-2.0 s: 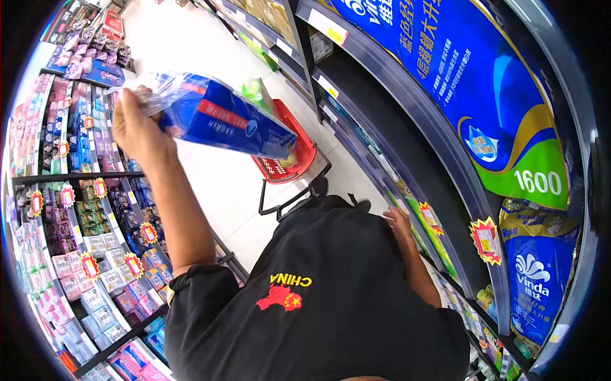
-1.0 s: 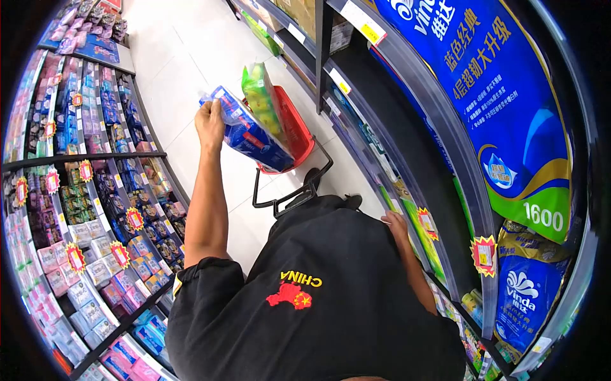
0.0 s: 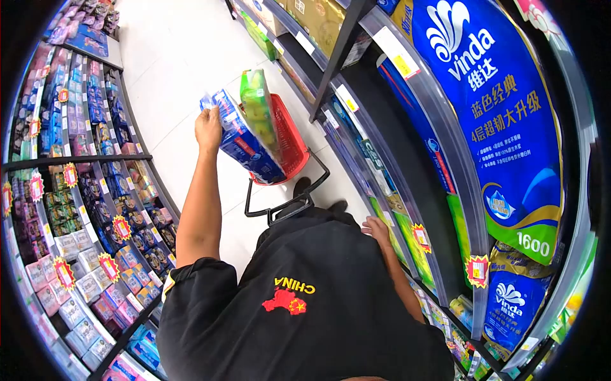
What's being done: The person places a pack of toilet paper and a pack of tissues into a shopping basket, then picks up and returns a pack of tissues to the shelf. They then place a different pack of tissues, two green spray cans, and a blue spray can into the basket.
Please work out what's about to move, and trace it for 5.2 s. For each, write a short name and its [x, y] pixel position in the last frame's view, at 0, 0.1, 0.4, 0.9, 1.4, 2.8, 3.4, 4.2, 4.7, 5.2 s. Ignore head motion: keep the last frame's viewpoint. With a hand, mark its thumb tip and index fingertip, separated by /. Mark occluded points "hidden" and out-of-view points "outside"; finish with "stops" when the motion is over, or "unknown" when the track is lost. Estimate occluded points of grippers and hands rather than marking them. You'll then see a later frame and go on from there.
blue toilet paper pack: [243, 139] [242, 140] [236, 148] [255, 146] [245, 139] [234, 165] [223, 179] [230, 178] [234, 176] [236, 166]
red wheeled shopping basket: [285, 145] [285, 145] [285, 145] [285, 145] [289, 135] [271, 138] [266, 151] [272, 146] [274, 145] [280, 139]
left hand: [216, 107]/[218, 120] [209, 109]/[211, 122] [200, 126]/[195, 136] [228, 117]/[222, 126] [219, 102]/[208, 105] [271, 154]/[257, 147] [259, 168]/[244, 161] [269, 159]/[258, 153] [217, 192]/[211, 206] [206, 178]/[211, 179]
right hand: [369, 218]/[366, 218] [364, 216]/[362, 215] [368, 209]/[365, 208] [361, 172]/[362, 165] [297, 154]/[299, 151] [272, 145]/[277, 135] [271, 178]/[262, 167] [275, 161]/[287, 152] [282, 157]/[294, 148] [291, 151]/[301, 144]

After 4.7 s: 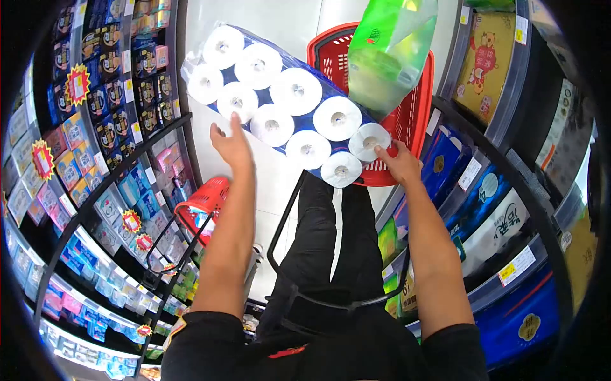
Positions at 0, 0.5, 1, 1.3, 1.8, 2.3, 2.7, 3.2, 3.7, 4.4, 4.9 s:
blue toilet paper pack: [283, 105] [296, 97] [319, 100] [322, 104] [316, 36] [423, 60] [425, 60] [409, 63] [408, 82] [365, 133] [390, 59]
green tissue pack: [391, 52] [391, 52] [434, 56] [461, 82] [511, 106] [455, 147] [445, 148] [433, 158] [442, 166] [420, 173] [457, 109]
red wheeled shopping basket: [382, 114] [398, 117] [443, 128] [443, 128] [443, 128] [443, 128] [443, 128] [443, 128] [443, 128] [443, 128] [446, 234]
left hand: [235, 116]/[213, 124] [227, 88]/[239, 83] [273, 131]/[232, 109] [305, 190]/[232, 151] [336, 179]/[199, 140] [410, 185]/[380, 140] [455, 159]/[426, 106] [525, 73]/[499, 19] [432, 166]/[416, 157] [348, 240]/[335, 221] [314, 345]/[311, 320]
right hand: [378, 150]/[398, 142] [395, 151]/[410, 144] [486, 47]/[487, 63] [521, 111]/[509, 112] [557, 240]/[550, 219] [465, 220]/[461, 217] [447, 222]/[442, 220] [414, 233]/[411, 233] [428, 250]/[419, 248] [404, 264]/[401, 259] [406, 278]/[406, 268]

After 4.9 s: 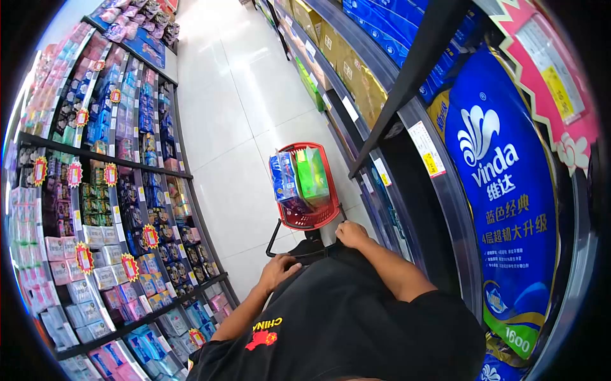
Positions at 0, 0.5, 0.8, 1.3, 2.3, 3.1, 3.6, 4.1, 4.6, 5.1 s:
red wheeled shopping basket: [305, 192] [295, 191] [280, 184] [269, 181] [294, 151] [287, 133] [267, 115] [252, 107] [254, 95] [265, 91]
gold tissue pack: [351, 74] [351, 74] [351, 74] [351, 74] [351, 74] [351, 74] [351, 74] [351, 74] [351, 74] [315, 16]
left hand: [298, 267]/[294, 260] [300, 253]/[299, 247] [294, 241]/[290, 240] [293, 236]/[291, 233] [281, 206]/[281, 201] [281, 187]/[280, 186] [273, 150]/[274, 156] [253, 131]/[246, 146] [241, 119]/[237, 134] [245, 117]/[243, 126]
right hand: [338, 231]/[341, 231] [340, 222]/[346, 215] [324, 213]/[332, 209] [305, 219]/[308, 208] [291, 182]/[289, 177] [289, 166]/[286, 163] [283, 135]/[283, 133] [283, 115]/[291, 118] [288, 28]/[296, 13] [293, 9]/outside

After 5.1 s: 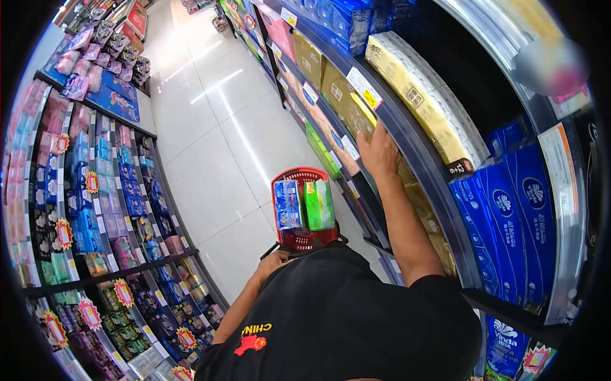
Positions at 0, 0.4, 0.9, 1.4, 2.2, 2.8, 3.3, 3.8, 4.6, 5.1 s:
red wheeled shopping basket: [304, 212] [284, 204] [265, 201] [270, 201] [275, 198] [277, 189] [280, 194] [277, 197] [250, 191] [252, 174]
gold tissue pack: [370, 119] [376, 119] [383, 120] [377, 127] [312, 156] [309, 190] [272, 151] stops
left hand: [295, 261]/[287, 258] [284, 244]/[274, 250] [270, 237]/[262, 244] [276, 237]/[266, 245] [278, 251]/[265, 253] [274, 257]/[264, 258] [279, 243]/[272, 245] [268, 239]/[261, 243] [231, 234]/[229, 234] [242, 210]/[241, 220]
right hand: [362, 132]/[383, 110] [349, 131]/[371, 108] [344, 138]/[362, 105] [339, 147]/[343, 115] [297, 160]/[291, 139] [301, 180]/[294, 173] [305, 207]/[306, 199] [301, 236]/[310, 232] [275, 223]/[281, 223] [283, 202]/[287, 202]

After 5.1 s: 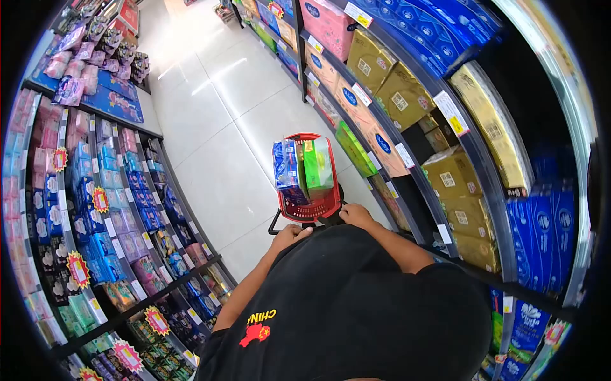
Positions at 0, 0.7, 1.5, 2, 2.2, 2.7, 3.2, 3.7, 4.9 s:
red wheeled shopping basket: [308, 186] [331, 118] [272, 81] [229, 89] [228, 92] [227, 62] [260, 20] [269, 13] outside
left hand: [310, 229]/[302, 237] [327, 196]/[318, 206] [310, 130]/[305, 150] [276, 137]/[273, 140] [249, 154]/[247, 160] [224, 170]/[225, 180] [234, 126]/[231, 135] [253, 94]/[249, 103] [221, 108]/[218, 114]
right hand: [341, 212]/[343, 212] [350, 167]/[355, 167] [326, 124]/[334, 130] [299, 120]/[308, 125] [298, 120]/[302, 123] [288, 105]/[293, 101] [300, 84]/[310, 78] [295, 77]/[298, 78] [321, 20]/[322, 25]

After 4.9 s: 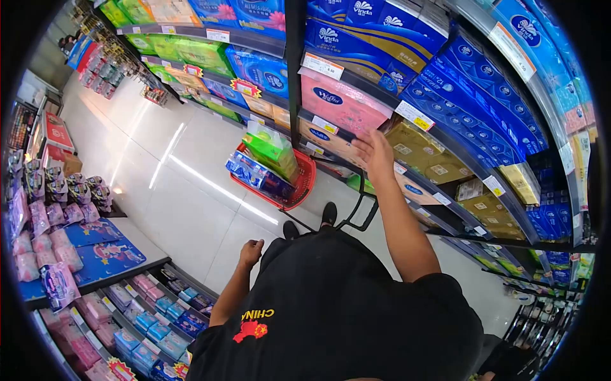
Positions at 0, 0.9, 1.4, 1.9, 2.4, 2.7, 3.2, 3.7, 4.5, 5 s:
red wheeled shopping basket: [282, 177] [282, 177] [282, 177] [282, 177] [282, 177] [282, 177] [282, 177] [282, 177] [286, 162] [273, 175]
pink tissue pack: [344, 105] [336, 109] [326, 129] [327, 160] [312, 214] [302, 194] [289, 178] stops
left hand: [262, 240]/[258, 244] [272, 228]/[272, 234] [277, 177]/[288, 184] [257, 168]/[282, 176] [283, 230]/[290, 237] [280, 219]/[285, 226] [269, 251]/[273, 258] [267, 246]/[269, 252] [277, 238]/[275, 244] [274, 247]/[273, 252]
right hand: [374, 130]/[366, 129] [349, 128]/[335, 133] [336, 162]/[323, 166] [346, 189]/[335, 181] [322, 210]/[322, 221] [307, 192]/[309, 200] [295, 195]/[298, 198] [367, 193]/[374, 181] [363, 189]/[362, 194] [335, 192]/[337, 198]

